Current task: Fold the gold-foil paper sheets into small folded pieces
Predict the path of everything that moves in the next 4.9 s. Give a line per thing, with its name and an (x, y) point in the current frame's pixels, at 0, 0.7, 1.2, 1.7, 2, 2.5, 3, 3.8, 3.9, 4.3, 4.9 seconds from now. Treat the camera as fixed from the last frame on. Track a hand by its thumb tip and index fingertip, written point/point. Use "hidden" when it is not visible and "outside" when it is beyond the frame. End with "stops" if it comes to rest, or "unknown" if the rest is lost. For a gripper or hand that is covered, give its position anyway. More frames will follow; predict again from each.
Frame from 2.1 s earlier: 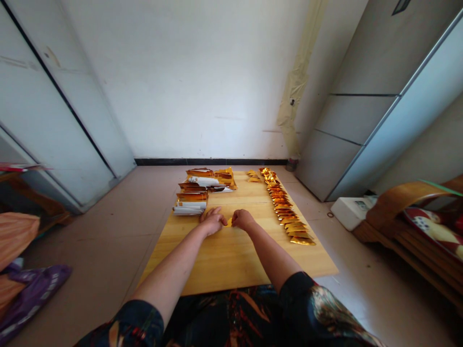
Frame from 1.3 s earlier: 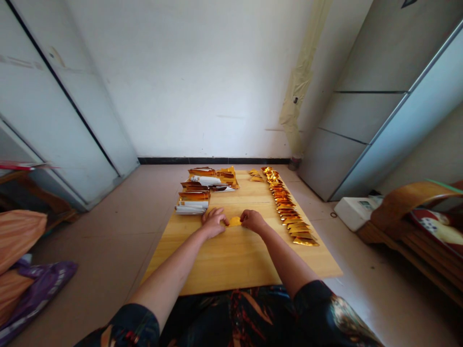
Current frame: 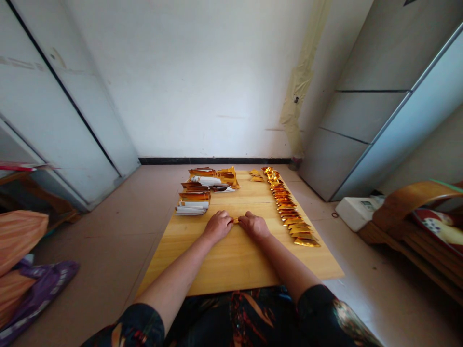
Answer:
left hand: (232, 223)/(234, 223) (231, 224)/(234, 218) (235, 223)/(235, 212) (235, 222)/(234, 214) (234, 224)/(233, 215) (233, 224)/(234, 215) (231, 222)/(234, 214) (232, 220)/(233, 225) stops
right hand: (240, 221)/(241, 224) (237, 218)/(236, 211) (236, 217)/(234, 214) (235, 219)/(233, 221) (235, 220)/(232, 222) (236, 218)/(232, 220) (238, 218)/(235, 220) (239, 218)/(237, 220) (239, 217)/(238, 220) (242, 216)/(240, 218) (239, 221)/(236, 215)

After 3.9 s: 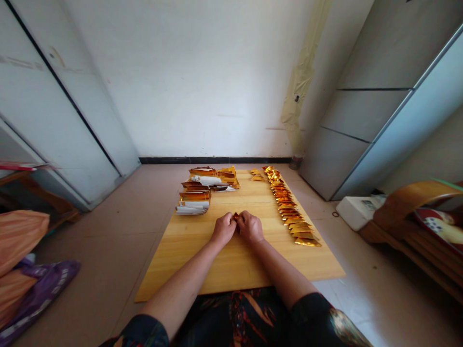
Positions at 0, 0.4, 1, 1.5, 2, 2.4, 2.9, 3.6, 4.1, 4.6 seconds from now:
small folded gold-foil piece: (237, 219) (238, 221) (237, 215) (238, 214) (239, 215) (242, 212) (241, 212) (243, 212) stops
left hand: (232, 220)/(234, 225) (231, 220)/(233, 224) (234, 219)/(235, 222) (232, 223)/(234, 226) (232, 223)/(233, 227) (235, 221)/(235, 220) (235, 215)/(233, 211) (237, 213)/(235, 207) (239, 210)/(239, 204) (243, 207)/(242, 202)
right hand: (240, 217)/(238, 219) (242, 216)/(240, 218) (239, 221)/(237, 215) (240, 219)/(238, 213) (241, 219)/(240, 211) (243, 217)/(243, 209) (242, 218)/(245, 207) (240, 217)/(250, 202) (253, 209)/(250, 204) (253, 205)/(253, 208)

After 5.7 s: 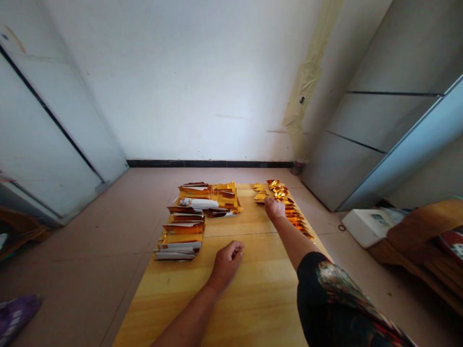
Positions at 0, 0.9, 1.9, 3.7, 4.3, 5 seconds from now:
left hand: (241, 253)/(244, 249) (241, 254)/(245, 251) (240, 255)/(245, 252) (243, 252)/(243, 248) (173, 249)/(172, 237) (187, 243)/(188, 249)
right hand: (268, 202)/(267, 203) (268, 200)/(266, 201) (259, 209)/(260, 209) (199, 244)/(200, 250) (198, 243)/(199, 241) (240, 273)/(236, 270)

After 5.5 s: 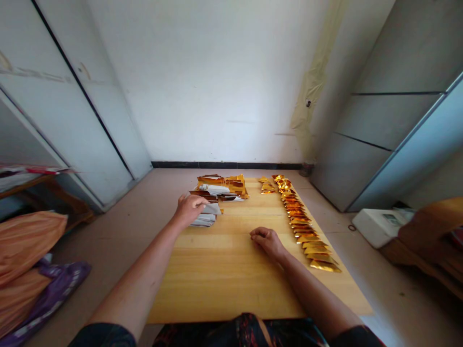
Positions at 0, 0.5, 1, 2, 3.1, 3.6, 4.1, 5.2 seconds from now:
gold-foil sheet with white back: (209, 208) (243, 212) (246, 239) (244, 233) (243, 238) (243, 237) (243, 237) (246, 234)
left hand: (204, 205)/(209, 205) (230, 210)/(230, 206) (240, 246)/(231, 224) (247, 243)/(247, 246) (237, 241)/(238, 233) (236, 239)/(237, 233) (237, 241)/(241, 243) (242, 238)/(245, 233)
right hand: (252, 237)/(250, 237) (257, 226)/(250, 208) (260, 232)/(255, 218) (255, 245)/(250, 243) (254, 231)/(253, 228) (253, 230)/(254, 229) (253, 230)/(253, 231) (256, 231)/(251, 226)

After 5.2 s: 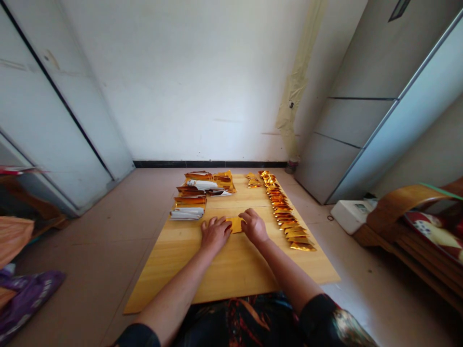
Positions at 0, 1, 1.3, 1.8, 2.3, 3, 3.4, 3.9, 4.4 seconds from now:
right hand: (243, 222)/(238, 217) (230, 229)/(235, 224) (241, 230)/(240, 225) (252, 226)/(248, 222) (247, 222)/(249, 219) (243, 223)/(243, 220) (241, 223)/(239, 217) (243, 218)/(245, 211) (244, 219)/(245, 213)

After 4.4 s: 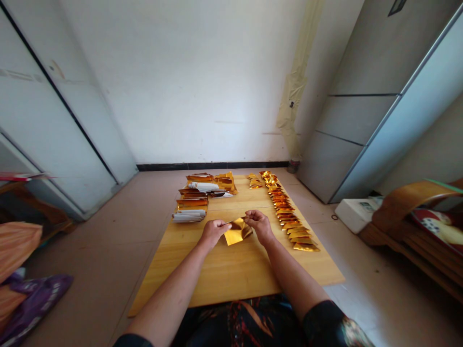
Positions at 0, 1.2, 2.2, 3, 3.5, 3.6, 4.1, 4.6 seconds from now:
left hand: (231, 225)/(227, 232) (233, 226)/(233, 230) (232, 233)/(236, 229) (229, 240)/(235, 228) stops
right hand: (245, 220)/(247, 215) (239, 227)/(238, 228) (241, 236)/(238, 230) (246, 233)/(240, 233) (241, 231)/(239, 226) (236, 236)/(238, 229) (238, 237)/(238, 223) (247, 230)/(242, 223)

